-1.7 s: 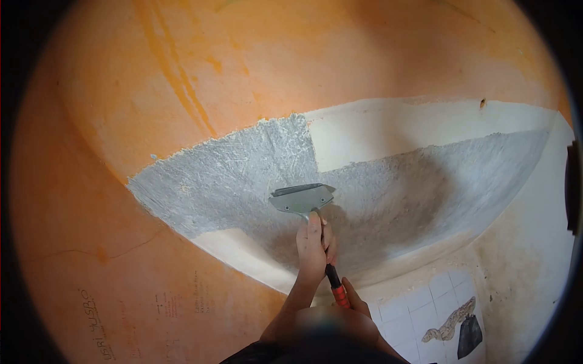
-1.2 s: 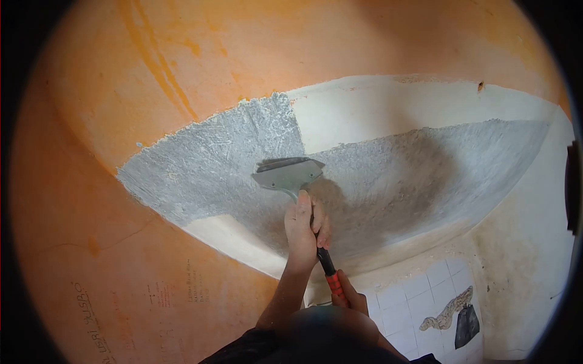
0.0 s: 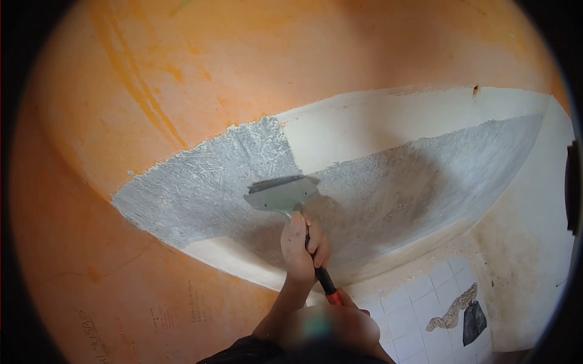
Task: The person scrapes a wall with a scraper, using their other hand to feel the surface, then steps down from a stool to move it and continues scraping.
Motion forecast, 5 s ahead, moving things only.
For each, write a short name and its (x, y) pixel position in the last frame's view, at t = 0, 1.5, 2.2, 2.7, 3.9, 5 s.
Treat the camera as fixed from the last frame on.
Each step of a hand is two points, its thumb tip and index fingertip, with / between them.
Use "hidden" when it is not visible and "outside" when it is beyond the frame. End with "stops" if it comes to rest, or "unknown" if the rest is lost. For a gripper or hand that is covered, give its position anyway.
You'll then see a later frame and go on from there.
gray scraper with black and red handle: (289, 201) (277, 182) (282, 188) (280, 182) (271, 169) (265, 161)
left hand: (291, 216)/(313, 223) (281, 200)/(304, 208) (285, 207)/(309, 213) (285, 199)/(308, 204) (280, 189)/(303, 193) (272, 180)/(297, 187)
right hand: (335, 314)/(340, 289) (336, 316)/(339, 287) (334, 316)/(338, 288) (337, 315)/(341, 285) (341, 313)/(345, 281) (342, 316)/(348, 279)

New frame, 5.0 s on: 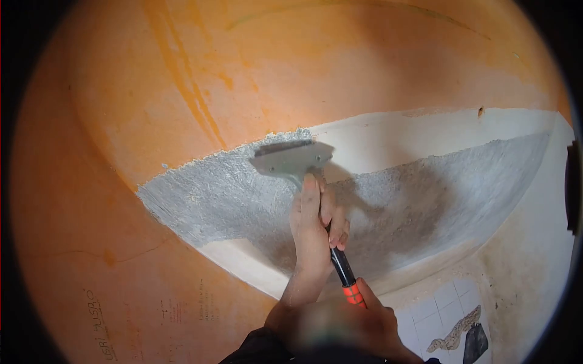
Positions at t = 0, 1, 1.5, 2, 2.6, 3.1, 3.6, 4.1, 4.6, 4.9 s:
gray scraper with black and red handle: (297, 167) (298, 167) (295, 165) (298, 169) (311, 209) (311, 206) (314, 205) (315, 204) (312, 201) (312, 198)
left hand: (305, 181)/(324, 189) (306, 181)/(325, 189) (303, 177)/(324, 184) (302, 183)/(323, 190) (319, 217)/(331, 227) (310, 222)/(329, 226) (313, 222)/(333, 225) (313, 221)/(335, 224) (311, 220)/(332, 225) (309, 217)/(331, 222)
right hand: (354, 313)/(361, 279) (354, 313)/(359, 279) (356, 312)/(363, 277) (353, 309)/(358, 276) (343, 312)/(350, 290) (341, 315)/(346, 294) (353, 312)/(355, 295) (352, 312)/(356, 296) (346, 314)/(351, 295) (348, 312)/(351, 293)

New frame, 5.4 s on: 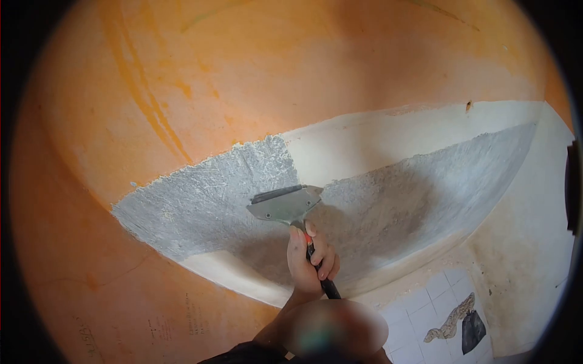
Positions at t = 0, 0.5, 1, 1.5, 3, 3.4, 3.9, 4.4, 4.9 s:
gray scraper with black and red handle: (291, 212) (284, 208) (282, 198) (282, 199) (270, 176) (276, 185) (274, 184) (271, 174) (270, 168)
left hand: (287, 229)/(312, 231) (283, 225)/(309, 230) (281, 218)/(307, 220) (282, 217)/(306, 219) (267, 201)/(297, 199) (276, 206)/(302, 205) (272, 206)/(303, 206) (269, 194)/(300, 193) (269, 194)/(301, 195)
right hand: (342, 321)/(345, 299) (340, 322)/(343, 297) (342, 315)/(342, 291) (343, 317)/(341, 291) (344, 321)/(345, 286) (347, 321)/(346, 288) (352, 322)/(346, 290) (346, 321)/(347, 285) (348, 321)/(349, 283)

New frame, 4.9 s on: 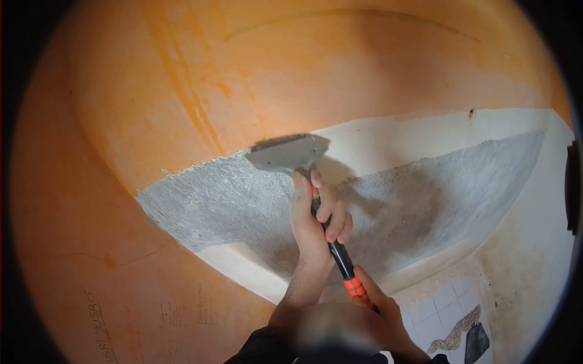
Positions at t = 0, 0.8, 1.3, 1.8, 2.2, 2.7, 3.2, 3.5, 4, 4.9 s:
gray scraper with black and red handle: (294, 161) (296, 166) (296, 163) (304, 208) (306, 215) (311, 209) stops
left hand: (293, 182)/(320, 183) (294, 187)/(321, 190) (296, 180)/(322, 182) (302, 220)/(322, 225) (304, 226)/(326, 233) (308, 222)/(331, 226) stops
right hand: (357, 304)/(358, 270) (359, 308)/(361, 271) (365, 310)/(363, 272) (347, 321)/(352, 293) (343, 324)/(349, 301) (348, 320)/(353, 300) (353, 322)/(357, 302) (355, 319)/(360, 297) stops

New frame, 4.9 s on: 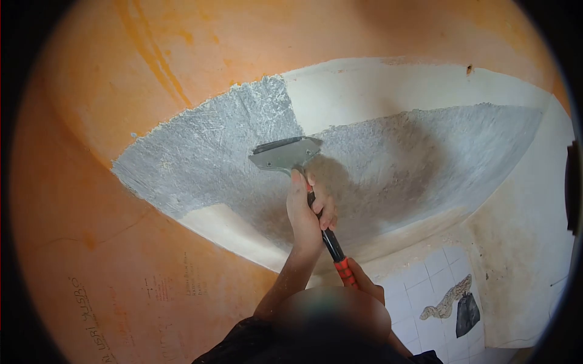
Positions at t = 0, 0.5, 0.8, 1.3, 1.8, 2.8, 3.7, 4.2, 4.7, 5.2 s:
gray scraper with black and red handle: (291, 161) (287, 151) (287, 149) (282, 139) (282, 144) (277, 129) (273, 123) (271, 106) stops
left hand: (291, 172)/(316, 179) (285, 165)/(312, 173) (286, 165)/(312, 170) (280, 154)/(309, 161) (279, 156)/(308, 162) (269, 146)/(303, 152) (271, 136)/(300, 145) (265, 123)/(299, 130) stops
right hand: (347, 284)/(350, 258) (346, 286)/(349, 259) (348, 285)/(350, 257) (348, 280)/(351, 251) (346, 282)/(349, 253) (341, 280)/(344, 248) (340, 282)/(346, 247) (343, 275)/(348, 241) (349, 278)/(353, 238) (353, 274)/(356, 235)

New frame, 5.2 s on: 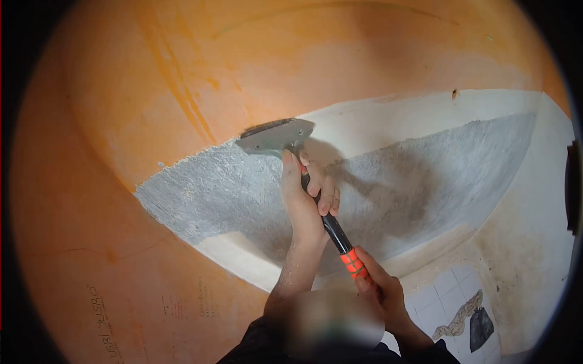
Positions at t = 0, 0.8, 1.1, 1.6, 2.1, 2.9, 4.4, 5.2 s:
gray scraper with black and red handle: (283, 145) (306, 192) (306, 191) (305, 197) (303, 192) (303, 184) (297, 176) (295, 170)
left hand: (280, 159)/(307, 165) (308, 203)/(327, 209) (306, 203)/(326, 208) (306, 205)/(326, 210) (304, 201)/(324, 208) (304, 196)/(326, 200) (298, 187)/(320, 194) (294, 184)/(317, 188)
right hand: (358, 284)/(359, 251) (348, 299)/(350, 275) (350, 301)/(351, 276) (352, 300)/(354, 275) (353, 298)/(354, 275) (359, 294)/(360, 268) (347, 294)/(349, 268) (347, 292)/(349, 265)

